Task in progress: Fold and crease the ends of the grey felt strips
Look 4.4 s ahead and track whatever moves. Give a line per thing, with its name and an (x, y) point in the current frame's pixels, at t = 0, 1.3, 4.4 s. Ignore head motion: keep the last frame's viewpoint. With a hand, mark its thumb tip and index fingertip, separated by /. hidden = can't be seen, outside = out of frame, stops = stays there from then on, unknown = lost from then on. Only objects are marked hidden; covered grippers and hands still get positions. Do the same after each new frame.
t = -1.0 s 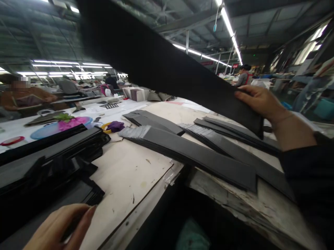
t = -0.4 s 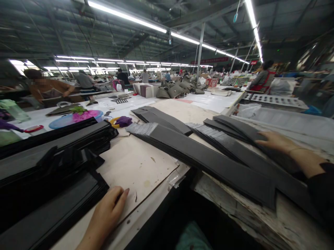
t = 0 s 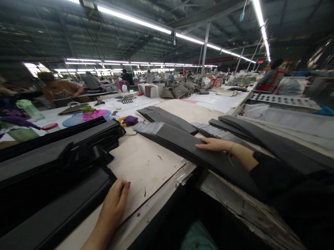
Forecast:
fanned stack of grey felt strips: (201, 153) (186, 169) (147, 201)
left hand: (130, 185)/(128, 191) (164, 166)/(173, 167) (138, 186)/(124, 169)
right hand: (198, 146)/(195, 143) (188, 160)/(185, 162) (153, 205)/(147, 201)

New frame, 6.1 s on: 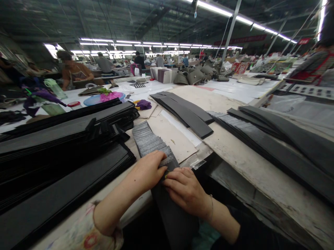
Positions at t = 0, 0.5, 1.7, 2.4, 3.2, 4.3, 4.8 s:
left hand: (165, 167)/(166, 161) (166, 166)/(173, 162) (162, 174)/(164, 167) (156, 177)/(157, 175) (144, 167)/(148, 161) (165, 162)/(167, 159) (164, 163)/(168, 156)
right hand: (168, 189)/(163, 185) (169, 189)/(164, 184) (172, 172)/(168, 161) (165, 175)/(158, 173) (161, 183)/(156, 172) (164, 184)/(157, 174) (165, 186)/(160, 176)

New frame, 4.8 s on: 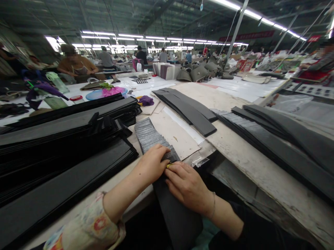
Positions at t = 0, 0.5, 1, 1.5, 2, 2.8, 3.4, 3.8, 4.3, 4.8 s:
left hand: (167, 160)/(171, 153) (169, 162)/(173, 161) (167, 163)/(170, 164) (160, 172)/(159, 161) (158, 172)/(160, 166) (150, 159)/(154, 154) (160, 152)/(154, 155) (162, 153)/(157, 154) (163, 159)/(155, 161) (164, 157)/(167, 152)
right hand: (168, 182)/(163, 172) (170, 182)/(163, 174) (171, 169)/(172, 151) (168, 171)/(167, 153) (164, 172)/(160, 166) (162, 173)/(156, 165) (163, 174)/(157, 165) (164, 173)/(158, 165) (164, 177)/(158, 171) (165, 177)/(161, 168)

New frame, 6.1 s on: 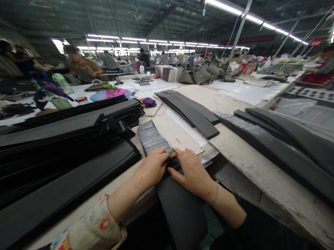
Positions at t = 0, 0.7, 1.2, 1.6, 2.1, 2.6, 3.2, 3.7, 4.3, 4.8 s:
left hand: (168, 162)/(173, 162) (156, 169)/(162, 167) (147, 176)/(158, 173) (143, 166)/(150, 163) (147, 159)/(151, 161) (158, 147)/(159, 147) (165, 161)/(170, 155) (166, 158)/(171, 154) (165, 161)/(171, 161) (165, 160)/(169, 161)
right hand: (171, 169)/(172, 151) (167, 171)/(161, 164) (166, 172)/(162, 167) (166, 173)/(160, 165) (167, 172)/(160, 165) (167, 172)/(162, 164) (165, 179)/(163, 169) (165, 179)/(163, 169) (173, 165)/(173, 154) (169, 165)/(168, 153)

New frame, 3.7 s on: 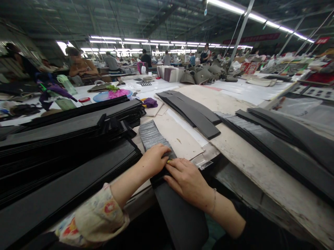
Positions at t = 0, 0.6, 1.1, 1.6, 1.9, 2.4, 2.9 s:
left hand: (167, 157)/(172, 154) (166, 160)/(172, 160) (166, 160)/(170, 160) (156, 168)/(160, 161) (157, 167)/(159, 166) (148, 174)/(156, 170) (145, 159)/(148, 150)
right hand: (166, 178)/(164, 168) (173, 164)/(174, 153) (170, 164)/(169, 152) (163, 167)/(162, 158) (161, 167)/(162, 165) stops

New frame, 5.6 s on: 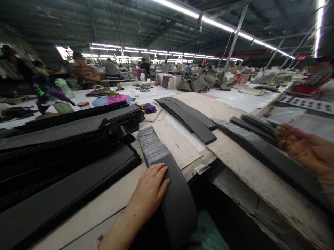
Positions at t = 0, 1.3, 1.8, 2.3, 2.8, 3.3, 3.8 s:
grey felt strip: (177, 194) (177, 204) (177, 199) (178, 204) stops
left hand: (167, 180)/(168, 169) (160, 174)/(161, 161) (166, 165)/(162, 167) (167, 168)/(167, 163) (168, 165)/(172, 163) (169, 169)/(172, 168) (161, 172)/(162, 166)

